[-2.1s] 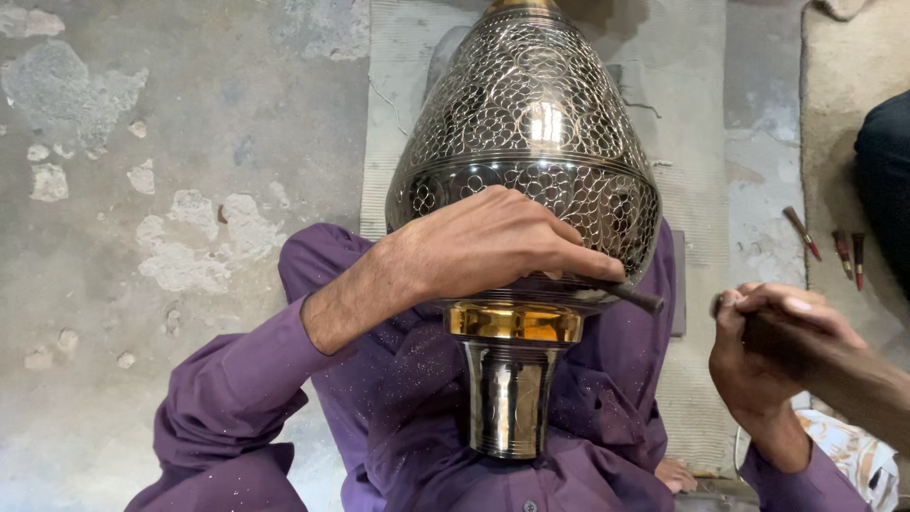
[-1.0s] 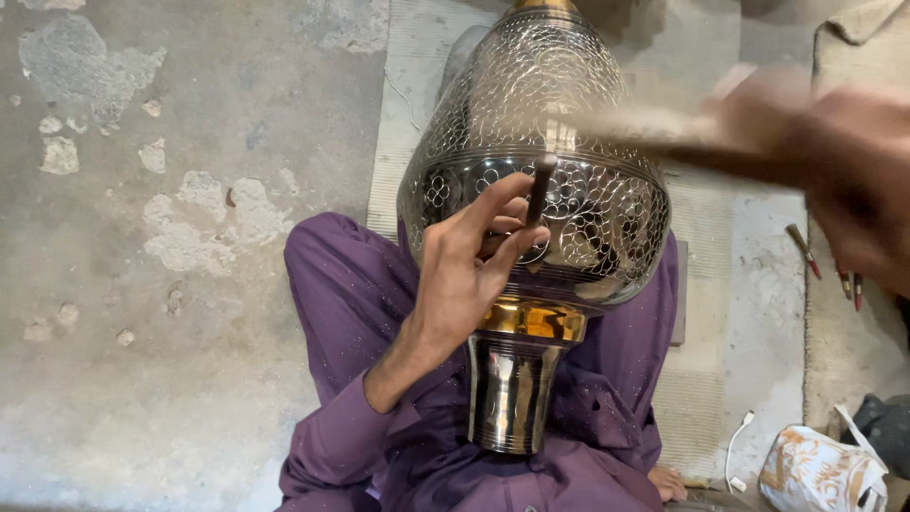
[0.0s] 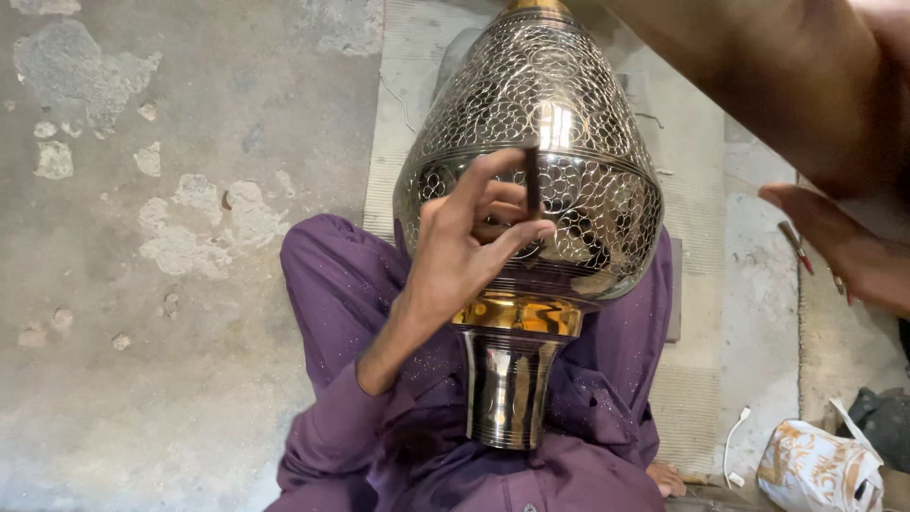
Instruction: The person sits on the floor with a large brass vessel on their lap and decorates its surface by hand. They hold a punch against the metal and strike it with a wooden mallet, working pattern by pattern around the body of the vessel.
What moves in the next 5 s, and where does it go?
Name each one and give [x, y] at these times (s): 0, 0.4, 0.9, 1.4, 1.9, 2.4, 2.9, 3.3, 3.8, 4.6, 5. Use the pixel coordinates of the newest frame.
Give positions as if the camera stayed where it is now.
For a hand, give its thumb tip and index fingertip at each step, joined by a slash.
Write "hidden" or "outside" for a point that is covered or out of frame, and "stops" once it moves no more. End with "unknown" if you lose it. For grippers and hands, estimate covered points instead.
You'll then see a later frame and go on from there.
dark metal punch: [533, 191] [587, 193] [602, 207] [606, 219] [617, 255] [623, 296] [617, 331] [625, 313] [612, 250] [565, 207] [523, 217]
wooden stick mallet: [754, 78] [780, 134] [837, 142] [867, 203] [858, 316] [827, 400] [721, 400] [840, 419] [841, 277] [845, 132] [609, 168]
left hand: [539, 223]/[524, 162] [559, 229]/[585, 172] [567, 237]/[603, 185] [568, 251]/[608, 201] [568, 266]/[614, 239] [573, 271]/[639, 271] [574, 290]/[628, 300] [571, 280]/[634, 285] [566, 261]/[617, 227] [535, 239]/[557, 187] [530, 234]/[522, 194]
right hand: [756, 178]/[781, 89] [759, 241]/[826, 155] [802, 263]/[807, 184] [782, 267]/[801, 243] [757, 302]/[804, 286] [726, 345]/[771, 348] [705, 375]/[720, 356] [727, 338]/[784, 346] [758, 320]/[790, 310] [799, 229]/[769, 144] [775, 178]/[716, 107]

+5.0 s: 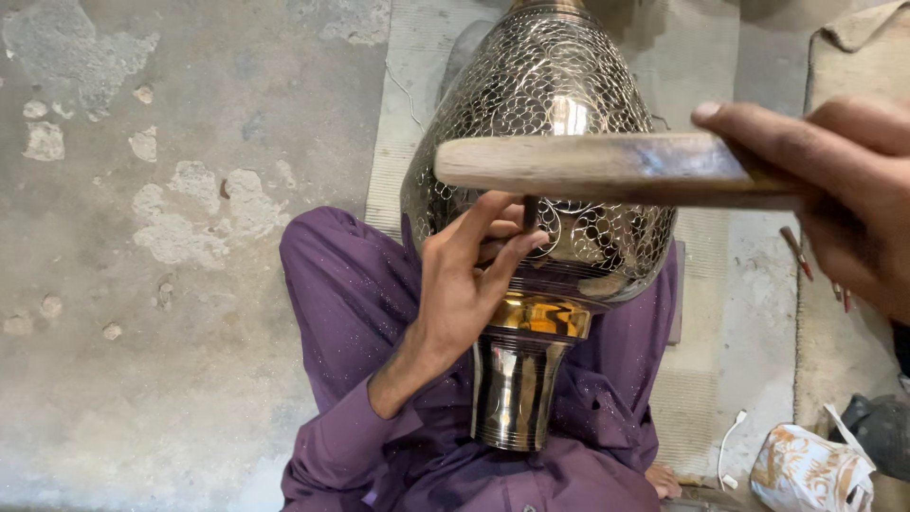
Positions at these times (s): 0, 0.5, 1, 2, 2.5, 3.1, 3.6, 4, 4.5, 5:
dark metal punch: [530, 215] [494, 231] [603, 215] [637, 251] [633, 262] [644, 288] [493, 208] [491, 219] [495, 216] [546, 202]
wooden stick mallet: [619, 168] [579, 180] [768, 122] [874, 288] [859, 326] [750, 266] [735, 129] [432, 113] [449, 135] [638, 127]
left hand: [536, 232]/[530, 191] [526, 246]/[499, 227] [573, 250]/[600, 198] [593, 274]/[645, 237] [585, 262]/[645, 239] [579, 275]/[645, 265] [525, 233]/[482, 187] [525, 235]/[482, 197] [527, 239]/[486, 195] [544, 225]/[547, 178]
right hand: [786, 183]/[731, 109] [748, 161]/[626, 97] [787, 221]/[818, 139] [783, 298]/[811, 285] [778, 291]/[825, 281] [767, 313]/[806, 299] [738, 249]/[789, 147] [667, 140]/[582, 47] [674, 133]/[575, 65] [808, 173]/[739, 72]

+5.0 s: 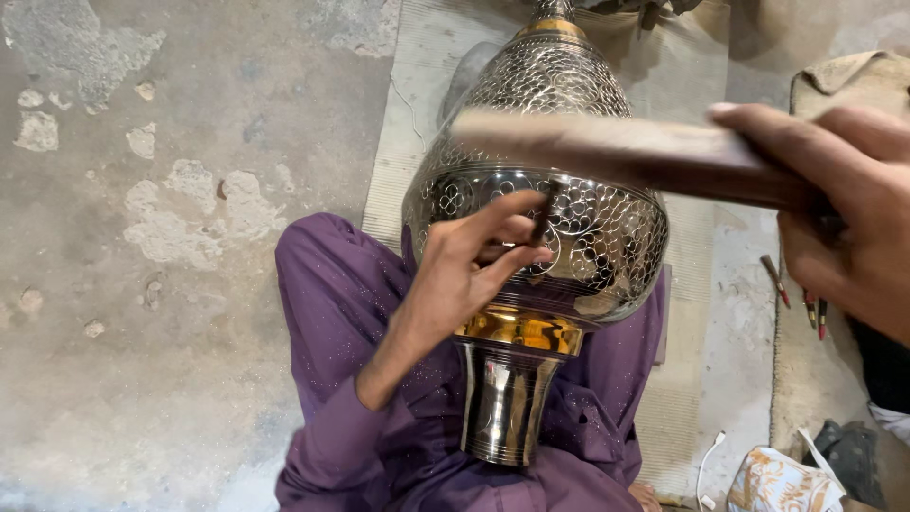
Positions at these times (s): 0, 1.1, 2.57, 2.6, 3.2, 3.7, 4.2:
dark metal punch: [542, 220] [580, 246] hidden hidden [476, 257] [483, 221] [496, 226]
wooden stick mallet: [633, 154] [673, 226] [518, 238] [505, 247] [486, 215] [565, 142] [511, 164]
left hand: [539, 242]/[545, 198] [549, 268]/[590, 225] [511, 278]/[483, 270] [511, 279]/[484, 272] [492, 256]/[451, 230] [516, 247]/[476, 197] [520, 250]/[485, 204]
right hand: [790, 207]/[729, 109] [790, 289]/[775, 216] [638, 227]/[530, 178] [627, 237]/[526, 186] [667, 189]/[587, 139] [686, 137]/[618, 93] [664, 142]/[566, 79]

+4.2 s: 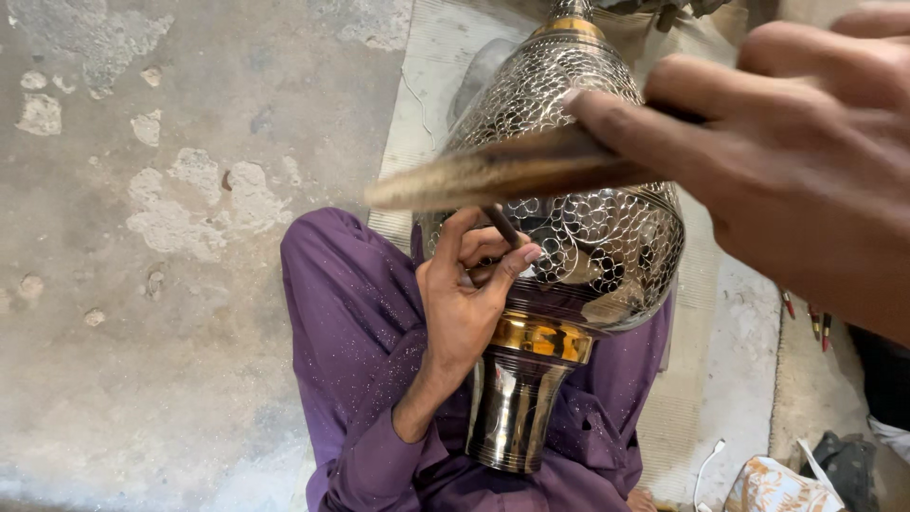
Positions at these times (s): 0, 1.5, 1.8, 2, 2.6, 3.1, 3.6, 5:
dark metal punch: [505, 228] [590, 264] [591, 265] [586, 253] [552, 231] [504, 235] [487, 245] [480, 223]
wooden stick mallet: [526, 166] [717, 236] [851, 272] [751, 221] [681, 107] [610, 96] [442, 142] [495, 135]
left hand: [528, 252]/[495, 205] [546, 280]/[594, 251] [546, 281]/[587, 255] [545, 271]/[585, 236] [531, 255]/[548, 208] [518, 262]/[500, 210] [512, 263]/[489, 233] [502, 244]/[459, 197]
right hand: [683, 150]/[586, 82] [788, 295]/[787, 237] [786, 295]/[799, 243] [795, 277]/[827, 214] [774, 246]/[759, 150] [743, 187]/[692, 89] [672, 155]/[573, 91] [713, 155]/[641, 81]

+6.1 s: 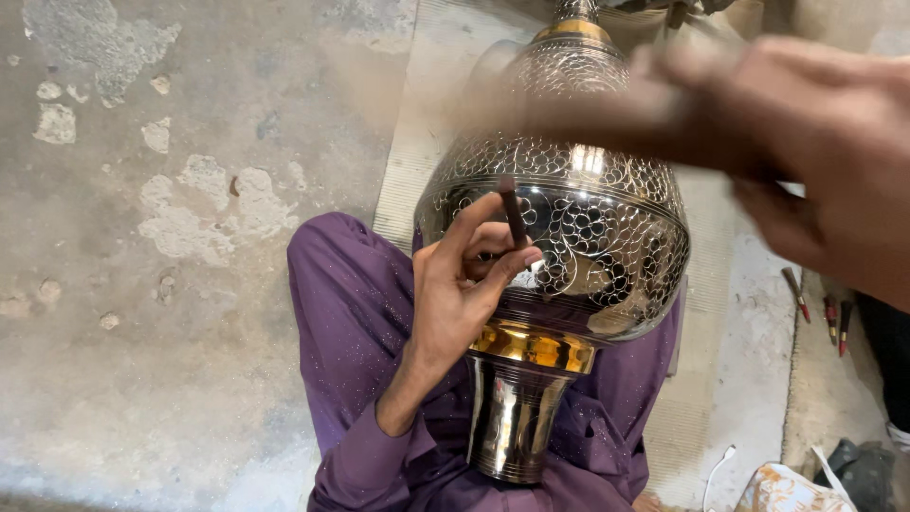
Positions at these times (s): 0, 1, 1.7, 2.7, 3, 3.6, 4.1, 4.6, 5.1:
dark metal punch: [515, 222] [580, 244] [587, 273] [558, 246] [537, 230] [502, 233] [489, 245] [492, 248] [502, 207]
wooden stick mallet: [569, 111] [675, 229] [714, 272] [665, 214] [638, 169] [532, 114] [504, 141] [585, 165] [590, 99]
left hand: [530, 257]/[503, 194] [547, 268]/[583, 232] [551, 283]/[595, 259] [539, 265]/[561, 225] [530, 257]/[534, 211] [525, 262]/[504, 214] [519, 267]/[486, 225] [513, 256]/[494, 227] [525, 239]/[500, 183]
right hand: [720, 146]/[648, 65] [788, 279]/[757, 208] [799, 292]/[818, 239] [801, 250]/[779, 184] [797, 213]/[746, 161] [713, 134]/[617, 83] [694, 137]/[573, 68] [771, 156]/[652, 105] [743, 125]/[666, 36]

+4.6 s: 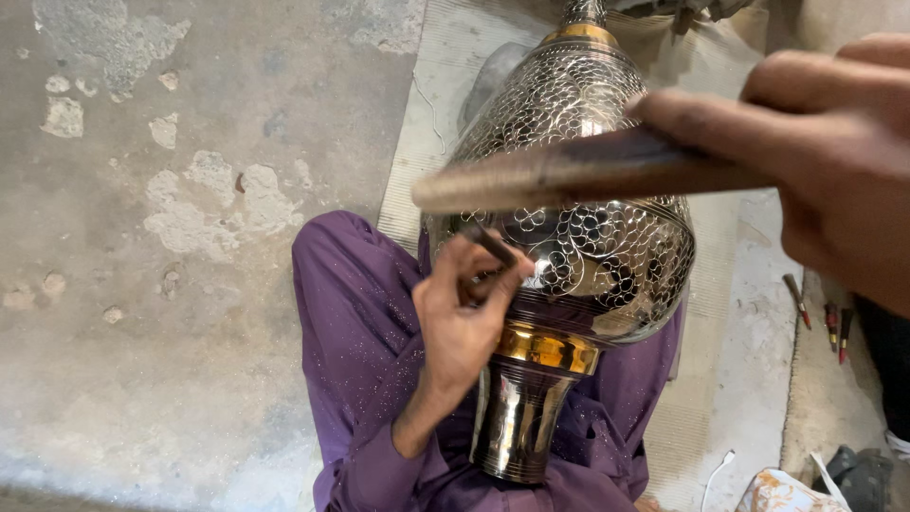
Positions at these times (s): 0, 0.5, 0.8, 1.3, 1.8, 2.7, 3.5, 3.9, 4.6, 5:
dark metal punch: [496, 249] [506, 207] [506, 209] [553, 221] [579, 247] [593, 289] [584, 242] [587, 252] [571, 225] [537, 216]
wooden stick mallet: [590, 168] [597, 102] [579, 103] [665, 145] [821, 221] [726, 306] [862, 216] [779, 241] [770, 203] [702, 97]
left hand: [517, 257]/[498, 227] [528, 240]/[505, 184] [529, 243]/[505, 188] [537, 257]/[548, 200] [541, 274]/[578, 228] [543, 284]/[609, 273] [550, 268]/[589, 221] [545, 274]/[593, 233] [545, 257]/[569, 204] [539, 254]/[541, 203]
right hand: [775, 161]/[658, 109] [748, 130]/[674, 41] [729, 120]/[626, 36] [781, 196]/[748, 104] [772, 275]/[811, 205] [794, 329]/[809, 303] [779, 306]/[802, 289] [788, 316]/[851, 266] [799, 256]/[783, 194] [784, 195]/[762, 103]

